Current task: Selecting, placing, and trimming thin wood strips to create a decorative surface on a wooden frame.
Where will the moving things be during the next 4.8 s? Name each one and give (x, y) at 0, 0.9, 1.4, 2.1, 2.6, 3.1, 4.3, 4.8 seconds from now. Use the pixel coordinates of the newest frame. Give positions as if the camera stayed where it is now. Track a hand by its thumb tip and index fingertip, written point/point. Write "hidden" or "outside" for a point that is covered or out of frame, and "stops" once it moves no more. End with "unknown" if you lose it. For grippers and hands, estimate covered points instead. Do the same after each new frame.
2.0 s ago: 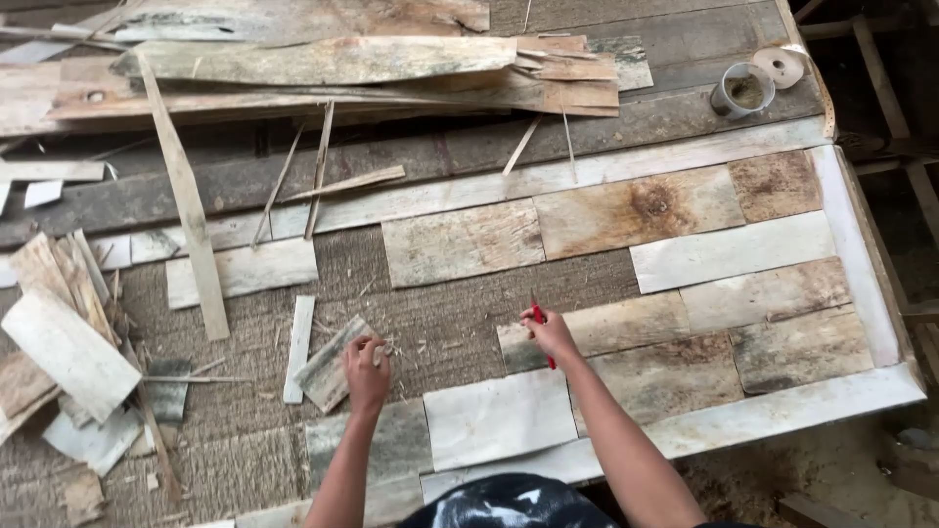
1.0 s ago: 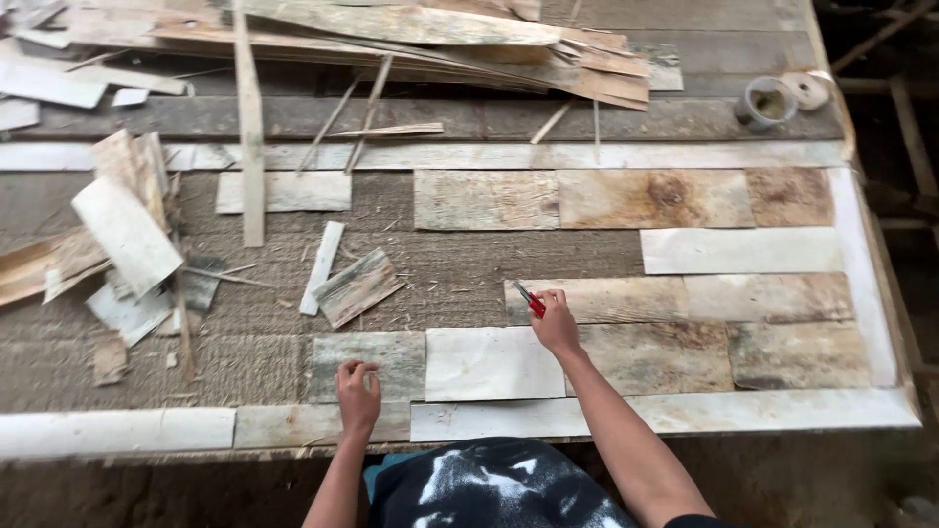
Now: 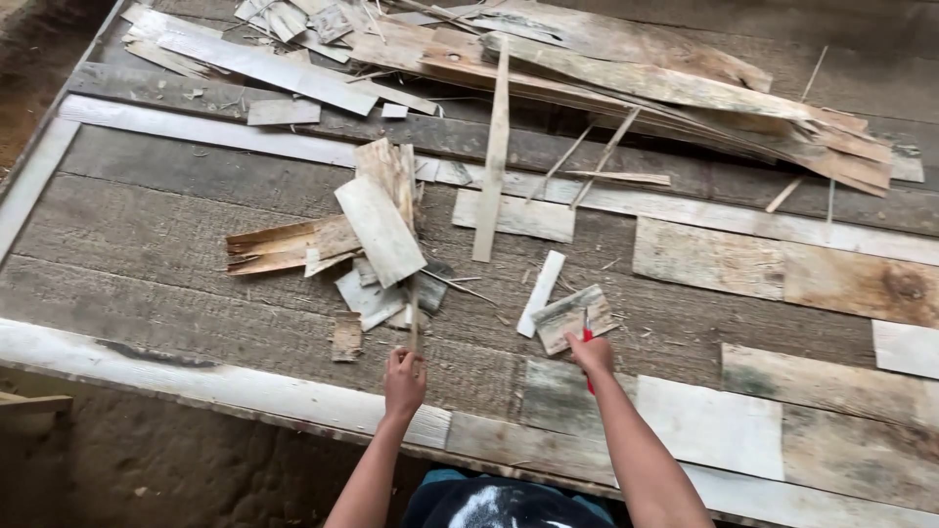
red utility knife: (587, 339) (544, 298) (529, 302) (524, 303) (540, 304) (636, 364) (716, 369) (716, 369)
wide pale rectangular veneer strip: (380, 230) (380, 230) (380, 230) (385, 212) (496, 293) (574, 320) (636, 347) (636, 348)
short gray-green streaked veneer piece: (574, 318) (523, 267) (514, 275) (499, 277) stops
small brown veneer scrap: (346, 337) (351, 321) (348, 309) (343, 292) stops
left hand: (421, 370)/(422, 362) (366, 330)/(342, 311) (363, 297)/(349, 271) (379, 268)/(375, 258) (440, 321)/(443, 303) (505, 328)/(506, 318) (572, 347)/(566, 327) (564, 349)/(566, 332)
right hand: (564, 336)/(577, 350) (524, 292)/(537, 295) (506, 314)/(529, 311) (500, 307)/(519, 304) (516, 292)/(523, 302) (619, 342)/(622, 357) (710, 369)/(709, 366) (709, 372)/(708, 366)

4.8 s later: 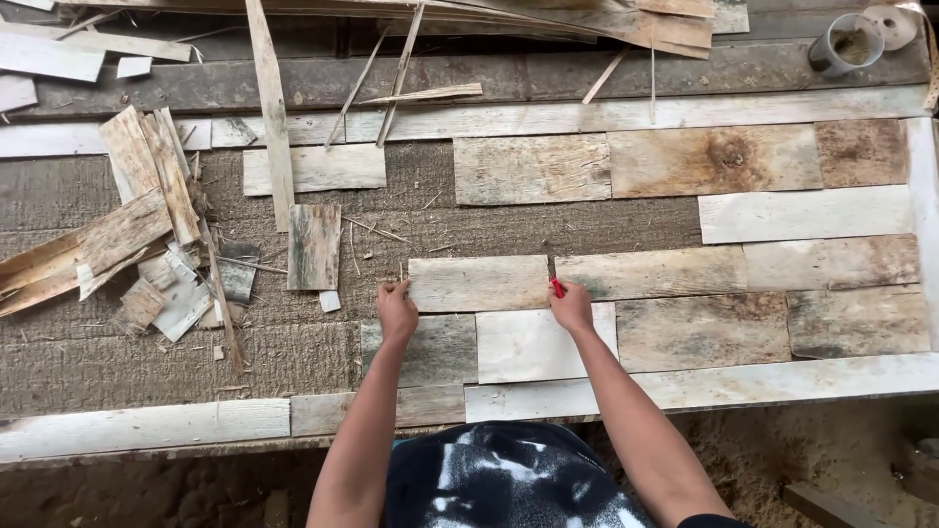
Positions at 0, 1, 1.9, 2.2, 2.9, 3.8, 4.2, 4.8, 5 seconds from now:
red utility knife: (556, 286) (543, 295) (545, 340) (561, 347) (416, 328) (314, 266) (477, 260) (438, 303) (466, 302)
wide pale rectangular veneer strip: (478, 283) (468, 245) (473, 276) (494, 280) (326, 274) (208, 352) (230, 314) (231, 318) (226, 324)
short gray-green streaked veneer piece: (314, 246) (313, 242) (237, 241) stops
narrow white veneer strip: (329, 299) (329, 299) (329, 299) (329, 299) (329, 299) (299, 252) (472, 243) (443, 277) (481, 284)
left hand: (409, 301)/(409, 282) (337, 293)/(301, 259) (382, 320)/(377, 314) (403, 307)/(390, 305) (323, 301)/(322, 290) (238, 350)/(168, 324) (257, 314)/(195, 279) (263, 315)/(207, 281) (262, 322)/(211, 289)
right hand: (548, 291)/(550, 284) (527, 278)/(537, 280) (530, 321)/(540, 322) (544, 333)/(555, 331) (389, 330)/(402, 318) (302, 282)/(318, 276) (465, 261)/(478, 253) (430, 318)/(441, 299) (458, 320)/(473, 300)

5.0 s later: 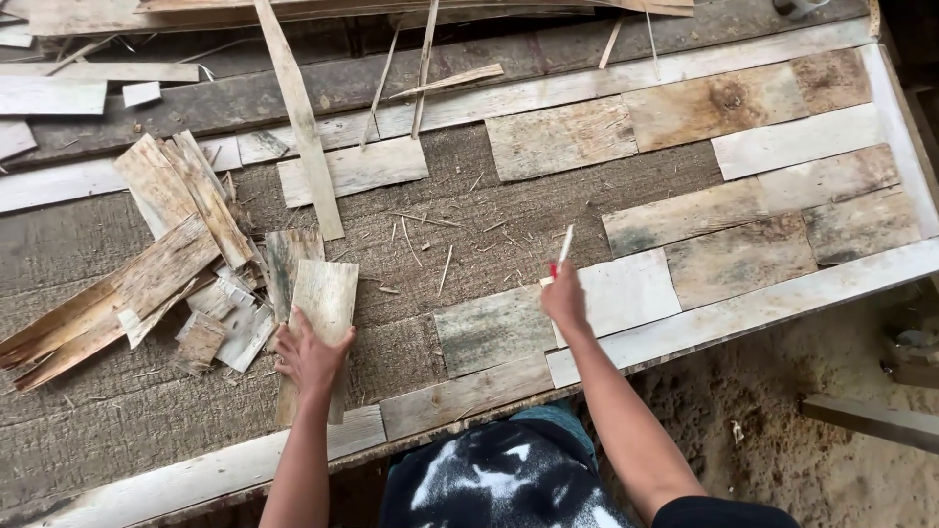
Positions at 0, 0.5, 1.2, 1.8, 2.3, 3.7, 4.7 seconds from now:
red utility knife: (553, 271) (497, 281) (535, 238) (478, 262) (492, 234) (495, 232) (467, 214)
narrow white veneer strip: (565, 251) (501, 263) (535, 204) (453, 213) (468, 185) (466, 175) (423, 163)
left hand: (358, 331)/(298, 309) (354, 337)/(302, 310) (348, 318)/(309, 289) stops
right hand: (551, 289)/(557, 269) (501, 298)/(498, 277) (536, 251)/(538, 233) (480, 269)/(472, 253) (496, 244)/(489, 225) (496, 241)/(489, 221) (471, 224)/(463, 207)

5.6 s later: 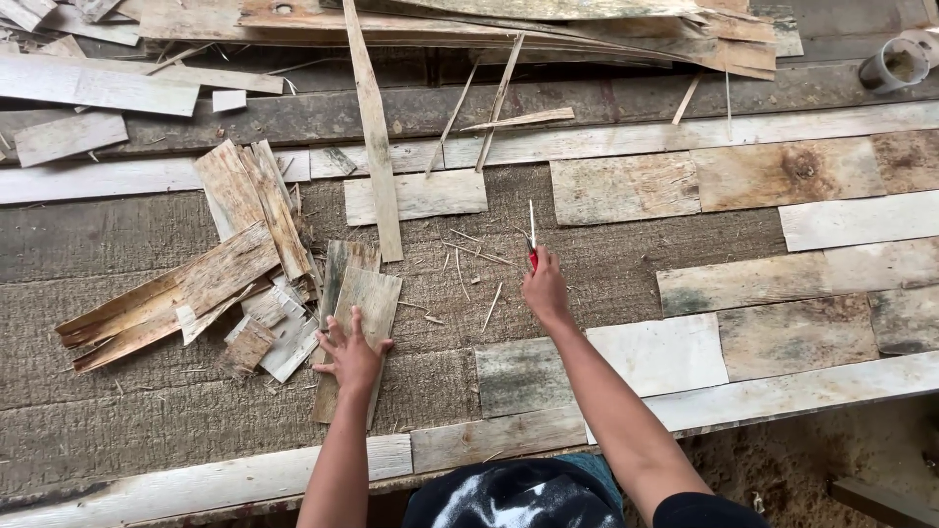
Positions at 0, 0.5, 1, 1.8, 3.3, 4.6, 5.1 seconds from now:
red utility knife: (533, 257) (517, 281) (520, 298) (570, 318) (487, 278) (487, 294) (478, 286)
wide pale rectangular veneer strip: (358, 348) (356, 346) (355, 345) (354, 344) (356, 347) (352, 356) (330, 411)
narrow white veneer strip: (533, 229) (527, 254) (526, 269) (586, 300) (489, 247) (464, 283) (452, 302)
left hand: (390, 342)/(356, 309) (389, 342)/(356, 309) (387, 342)/(354, 308) (387, 339)/(354, 307) (386, 343)/(356, 308) (390, 358)/(359, 318) (367, 424)/(341, 362)
right hand: (534, 275)/(533, 255) (522, 296)/(519, 276) (519, 320)/(523, 296) (571, 343)/(581, 315) (488, 286)/(485, 266) (467, 303)/(475, 289) (465, 301)/(471, 290)

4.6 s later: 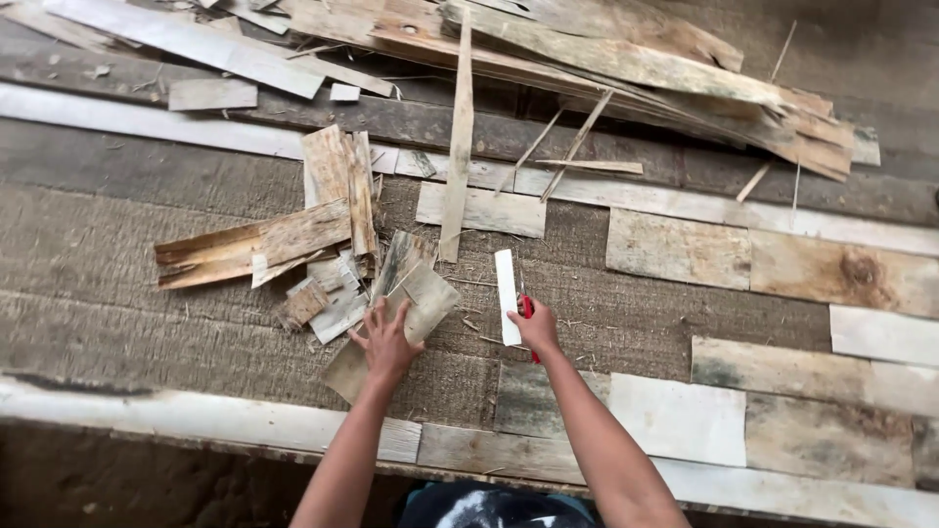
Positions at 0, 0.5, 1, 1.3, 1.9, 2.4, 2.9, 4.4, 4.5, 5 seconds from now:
red utility knife: (527, 312) (520, 302) (467, 222) (461, 218) (439, 285) (406, 276) (324, 268) (474, 264) (456, 273) (453, 269)
wide pale rectangular veneer strip: (392, 334) (362, 378) (316, 328) (308, 323) (305, 320) (269, 342) (253, 352) (206, 331) (199, 327) (191, 313)
short gray-green streaked veneer piece: (403, 264) (403, 264) (403, 264) (403, 264) (403, 264) (369, 268) (287, 260) hidden hidden hidden
narrow white veneer strip: (508, 296) (493, 311) (491, 309) (490, 308) (488, 306) (488, 306) (488, 306) (481, 248) (457, 253) (449, 250)
long tapered veneer strip: (461, 138) (461, 138) (453, 127) (451, 123) (420, 190) (410, 200) (322, 200) (306, 193) stops
split orange-brown veneer strip: (208, 257) (208, 257) (208, 257) (208, 257) (208, 257) (208, 257) (177, 245) (166, 244) stops
speckled tan veneer piece: (305, 232) (305, 232) (305, 232) (305, 232) (305, 232) (305, 232) (260, 219) (242, 216) stops
broad tan veneer offcut with brown grain: (326, 163) (326, 163) (326, 163) (326, 163) (326, 163) (326, 163) (296, 139) (277, 137) stops
narrow brown-edged veneer offcut: (361, 194) (361, 194) (361, 194) (361, 194) (361, 194) (361, 194) (314, 168) (298, 165) stops
whitish-gray veneer scrap: (339, 308) (339, 308) (339, 308) (339, 308) (339, 308) (339, 308) (287, 307) hidden hidden hidden
left hand: (426, 346)/(407, 302) (390, 400)/(383, 336) (327, 360)/(351, 301) (314, 347)/(348, 303) (306, 351)/(343, 307) (274, 371)/(311, 325) (263, 382)/(290, 331) (240, 347)/(220, 294) (232, 346)/(212, 290) (223, 331)/(196, 268)
right hand: (506, 315)/(516, 305) (504, 313)/(512, 305) (446, 230)/(467, 224) (441, 229)/(460, 226) (420, 291)/(434, 282) (377, 296)/(407, 280) (300, 292)/(323, 268) (476, 267)/(477, 268) (456, 279)/(458, 273) (451, 266)/(457, 269)

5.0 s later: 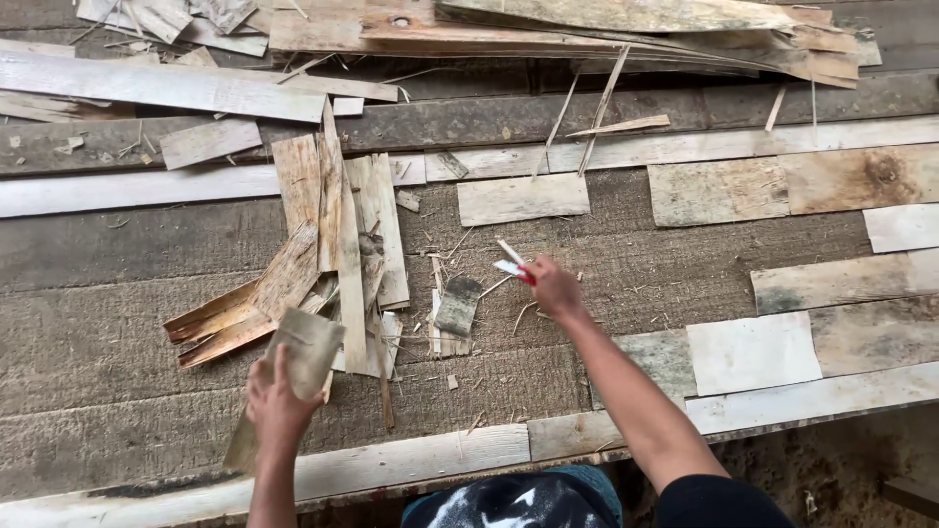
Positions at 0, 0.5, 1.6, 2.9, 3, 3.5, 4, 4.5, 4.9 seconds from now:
red utility knife: (522, 273) (667, 270) (692, 265) (565, 270) (598, 271) (547, 287) (472, 287) (446, 282) (551, 292)
wide pale rectangular veneer strip: (286, 390) (337, 385) (363, 387) (342, 396) stops
narrow white veneer strip: (512, 255) (659, 278) (690, 268) (563, 271) (599, 277) (547, 290) (474, 286) (442, 265) (554, 292)
small dark green veneer square: (458, 305) (458, 305) (458, 305) (458, 305) (458, 305) (458, 305) (434, 309) (432, 312) (428, 314)
left hand: (321, 398)/(275, 343) (365, 402)/(350, 342) (399, 402)/(369, 343) (370, 415)/(350, 353) (369, 416)/(348, 353) (361, 408)/(355, 353) (366, 410)/(354, 353) stops
right hand: (521, 272)/(524, 272) (658, 273)/(663, 268) (685, 268)/(688, 270) (561, 275)/(561, 265) (592, 278)/(595, 276) (542, 288)/(540, 289) (472, 298)/(470, 288) (453, 297)/(446, 281) (549, 301)/(550, 292)

